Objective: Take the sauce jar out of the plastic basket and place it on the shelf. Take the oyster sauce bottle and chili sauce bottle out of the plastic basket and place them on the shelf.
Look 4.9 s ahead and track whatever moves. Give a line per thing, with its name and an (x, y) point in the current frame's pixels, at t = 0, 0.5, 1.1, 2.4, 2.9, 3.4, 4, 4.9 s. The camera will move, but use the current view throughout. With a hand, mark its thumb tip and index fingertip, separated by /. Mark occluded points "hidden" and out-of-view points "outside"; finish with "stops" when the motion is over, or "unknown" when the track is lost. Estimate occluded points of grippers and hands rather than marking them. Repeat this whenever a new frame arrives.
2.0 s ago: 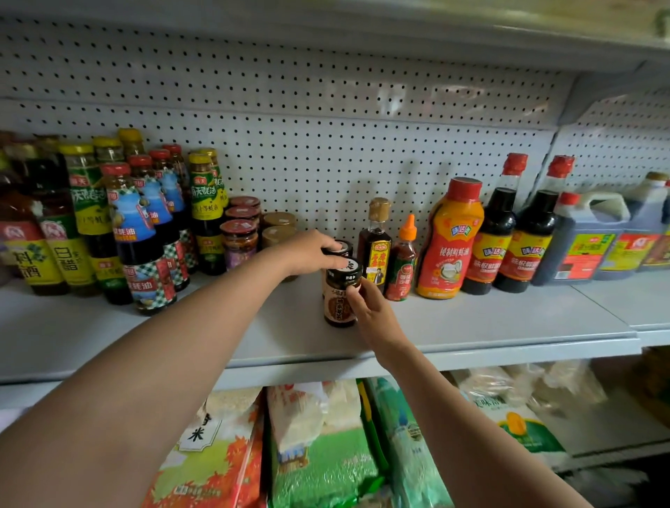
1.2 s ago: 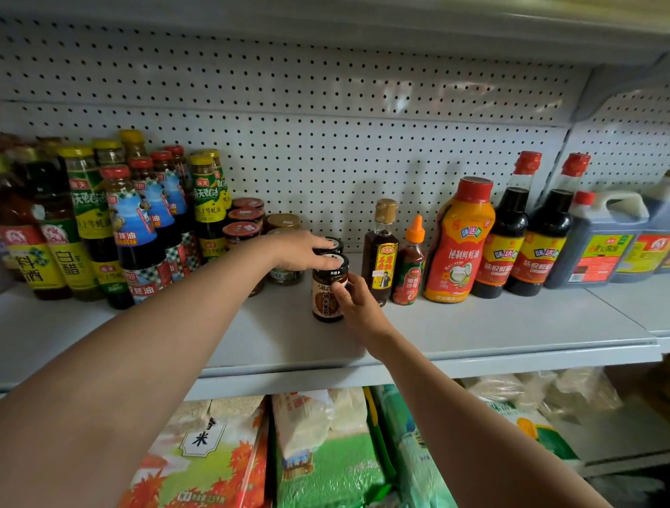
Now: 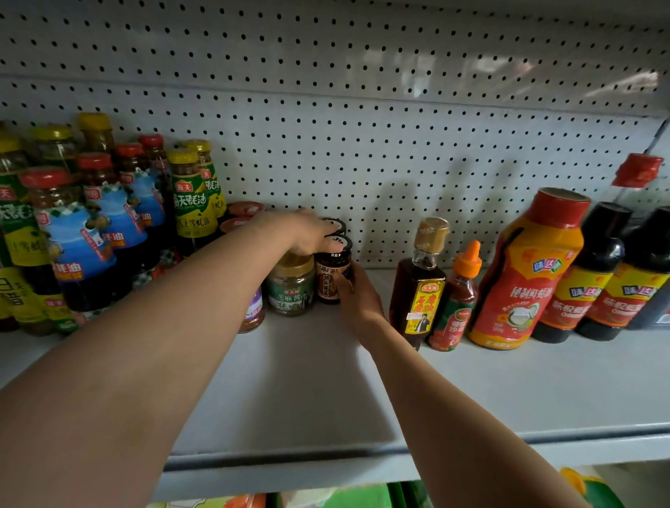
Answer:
left hand: (340, 243)/(333, 221) (338, 239)/(333, 217) (347, 253)/(346, 205) outside outside outside outside outside
right hand: (337, 272)/(342, 260) (336, 267)/(343, 255) (340, 290)/(358, 281) outside outside outside outside outside

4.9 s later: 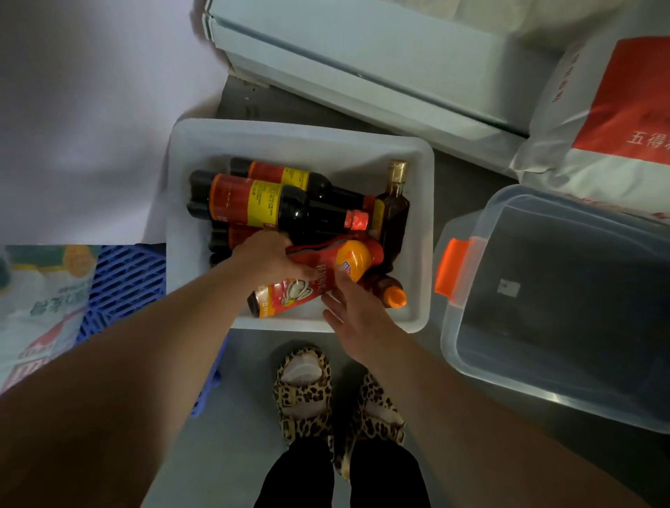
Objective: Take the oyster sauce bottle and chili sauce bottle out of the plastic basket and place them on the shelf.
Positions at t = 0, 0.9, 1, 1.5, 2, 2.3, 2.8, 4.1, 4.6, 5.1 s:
orange oyster sauce bottle with red cap: (317, 273) (363, 265) (393, 250) (471, 229) (450, 228) (456, 238) hidden hidden hidden hidden
small chili sauce bottle with orange nozzle: (386, 290) (386, 290) (386, 290) (386, 290) (382, 283) (378, 277) hidden hidden hidden hidden
left hand: (320, 277)/(296, 259) (349, 281)/(348, 273) (347, 263)/(354, 269) (394, 316)/(384, 267) (396, 304)/(398, 290) (392, 272)/(395, 263) unknown
right hand: (333, 265)/(330, 273) (376, 268)/(360, 263) (406, 261)/(386, 254) (488, 243)/(455, 234) (459, 245)/(438, 237) (468, 251)/(444, 245) unknown

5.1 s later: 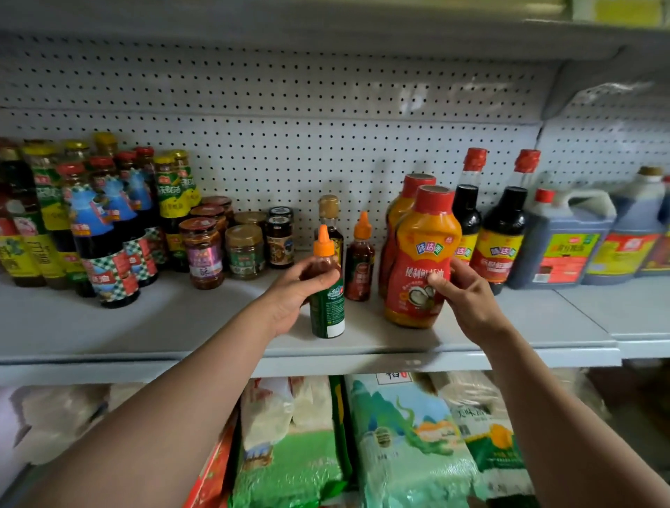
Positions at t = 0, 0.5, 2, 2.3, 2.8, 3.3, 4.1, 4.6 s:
small chili sauce bottle with orange nozzle: (327, 288) (338, 291) (361, 284) (363, 282) (365, 281) (365, 276) (368, 282) (368, 282)
left hand: (342, 276)/(338, 262) (346, 286)/(348, 261) (357, 274)/(359, 253) (358, 272)/(359, 252) (361, 271)/(358, 251) (283, 308)/(265, 299) outside outside
right hand: (431, 274)/(428, 255) (428, 283)/(440, 283) (356, 312)/(378, 300) (361, 308)/(377, 300) (370, 309)/(379, 302) (358, 325)/(375, 316) outside outside

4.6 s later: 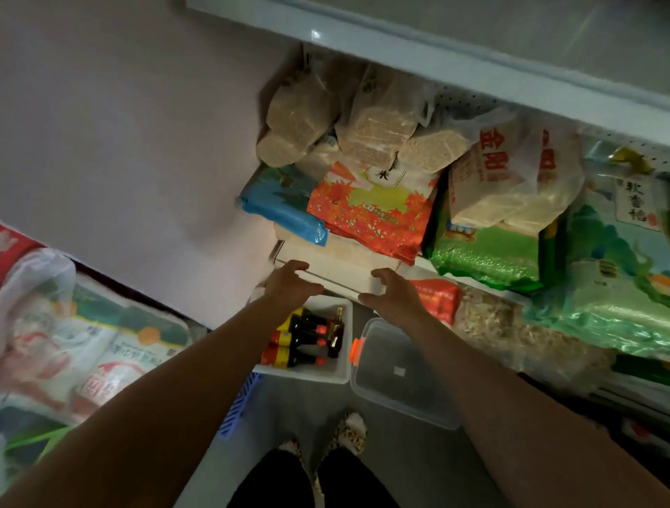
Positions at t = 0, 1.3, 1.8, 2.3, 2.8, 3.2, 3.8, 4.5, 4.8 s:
dark sesame oil bottle with gold cap: (335, 334) (334, 331) (333, 331) (341, 300) (471, 180) outside outside outside outside
left hand: (325, 285)/(312, 270) (340, 312)/(334, 312) (338, 312)/(334, 312) (358, 266)/(344, 267) (522, 68)/(542, 89) outside outside outside outside
right hand: (358, 296)/(372, 274) (335, 326)/(345, 322) (337, 335)/(348, 327) (332, 322)/(346, 305) (459, 223)/(437, 210) outside outside outside outside

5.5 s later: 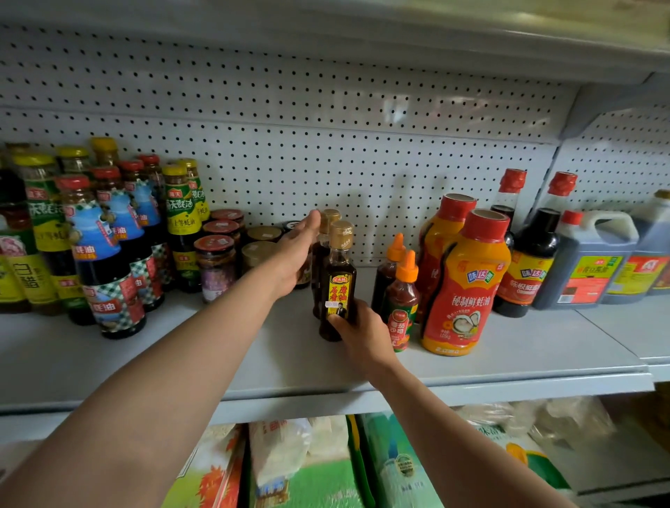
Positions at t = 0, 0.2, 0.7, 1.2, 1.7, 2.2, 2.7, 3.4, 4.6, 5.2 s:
small chili sauce bottle with orange nozzle: (401, 307) (401, 307) (401, 307) (401, 307) (401, 307) (401, 307) (401, 307) (397, 304) (380, 294) (369, 273)
small chili sauce bottle with orange nozzle: (388, 272) (388, 272) (388, 272) (388, 272) (388, 272) (388, 272) (388, 272) (385, 287) (368, 274) (355, 260)
dark sesame oil bottle with gold cap: (338, 285) (334, 284) (331, 276) (330, 265) (326, 249) (321, 243) (325, 239) stops
dark sesame oil bottle with gold cap: (323, 262) (322, 260) (322, 260) (319, 251) (317, 234) hidden hidden (328, 204) stops
left hand: (325, 210)/(325, 217) (323, 232)/(318, 227) (333, 237)/(316, 207) (339, 212)/(345, 202) (331, 200)/(339, 192) (323, 196)/(331, 188) (358, 200)/(351, 190) (418, 270)/(414, 260) (397, 256)/(394, 250) (388, 237)/(378, 240)
right hand: (332, 314)/(337, 303) (329, 312)/(338, 298) (326, 304)/(337, 289) (324, 289)/(337, 277) (323, 273)/(332, 263) (318, 264)/(323, 254) (335, 294)/(339, 285) (394, 318)/(403, 302) (371, 320)/(386, 294) (367, 296)/(375, 283)

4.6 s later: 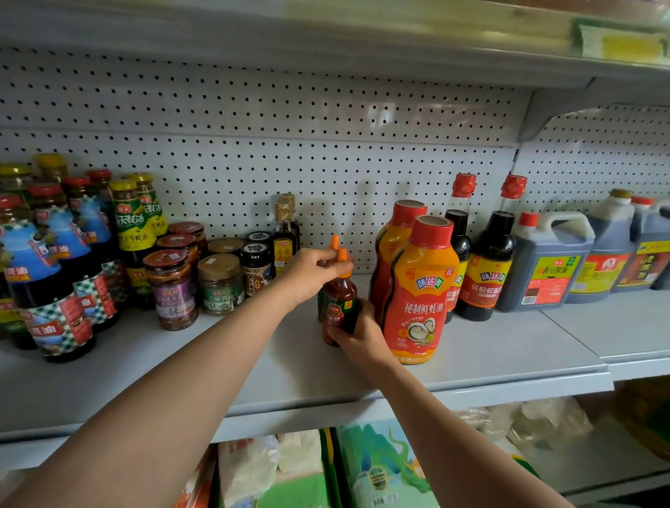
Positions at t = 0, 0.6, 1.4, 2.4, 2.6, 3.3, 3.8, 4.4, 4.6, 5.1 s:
orange oyster sauce bottle with red cap: (421, 292) (421, 292) (421, 292) (421, 292) (421, 292) (417, 294) (413, 291) (379, 283) stops
orange oyster sauce bottle with red cap: (393, 251) (393, 251) (393, 251) (393, 251) (393, 251) (392, 246) (390, 242) (358, 236) stops
small chili sauce bottle with orange nozzle: (338, 303) (330, 282) (318, 266) (313, 261) stops
small chili sauce bottle with orange nozzle: (328, 283) (317, 268) (311, 254) (312, 215) (313, 216) (317, 219) stops
left hand: (351, 264)/(351, 258) (345, 245)/(337, 248) (333, 234)/(320, 231) (323, 226)/(308, 239) (324, 226)/(308, 236) (402, 269)/(378, 251) (413, 312)/(373, 265) (384, 321)/(347, 265) (386, 316)/(351, 266) (388, 317)/(347, 267)
right hand: (330, 330)/(346, 302) (330, 305)/(338, 292) (319, 282)/(325, 269) (314, 281)/(323, 271) (312, 281)/(328, 269) (432, 291)/(438, 272) (426, 293)/(411, 283) (393, 308)/(385, 287) (391, 306)/(386, 285) (391, 321)/(390, 281)

